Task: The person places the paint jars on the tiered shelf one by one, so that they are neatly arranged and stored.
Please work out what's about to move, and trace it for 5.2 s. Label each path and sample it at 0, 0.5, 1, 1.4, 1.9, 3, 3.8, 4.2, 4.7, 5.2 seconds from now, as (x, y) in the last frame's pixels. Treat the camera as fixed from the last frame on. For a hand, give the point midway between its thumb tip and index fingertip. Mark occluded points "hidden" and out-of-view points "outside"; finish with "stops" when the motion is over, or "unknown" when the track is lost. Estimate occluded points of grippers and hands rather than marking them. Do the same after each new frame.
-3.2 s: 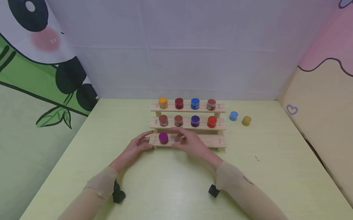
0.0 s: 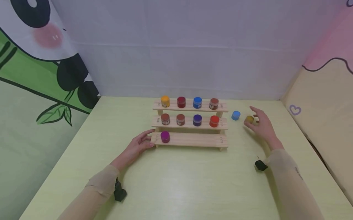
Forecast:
mustard yellow paint jar: (249, 120) (249, 120) (250, 118) (251, 114) (249, 110) (215, 119) (190, 134) (184, 137) (181, 137) (180, 137)
right hand: (242, 114) (243, 119) (244, 116) (246, 113) (243, 108) (211, 120) (185, 135) (178, 137) (175, 137) (174, 137)

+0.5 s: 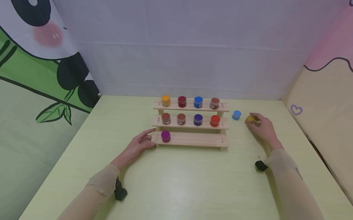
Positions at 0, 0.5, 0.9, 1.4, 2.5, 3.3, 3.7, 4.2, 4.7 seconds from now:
mustard yellow paint jar: (250, 120) (251, 118) (252, 113) (250, 109) (217, 119) (191, 133) (184, 136) (181, 137) (180, 137)
right hand: (244, 118) (245, 116) (247, 113) (244, 108) (212, 119) (185, 134) (179, 137) (176, 136) (175, 136)

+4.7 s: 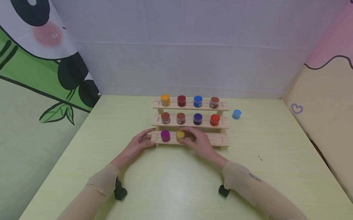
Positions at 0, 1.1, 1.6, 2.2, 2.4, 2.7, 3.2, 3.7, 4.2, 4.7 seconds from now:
right hand: (175, 135) (176, 135) (176, 135) (178, 135) (179, 135) (182, 133) (194, 123) (209, 110) (220, 106) (226, 106)

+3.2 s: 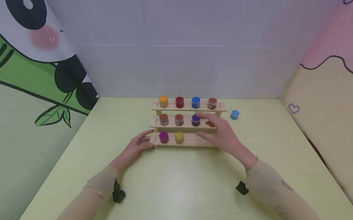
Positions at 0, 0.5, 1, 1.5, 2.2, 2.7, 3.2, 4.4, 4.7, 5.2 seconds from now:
right hand: (192, 124) (206, 111) (217, 107) (224, 107) (227, 109) (228, 113) (229, 114) (230, 114) (229, 114) (231, 111)

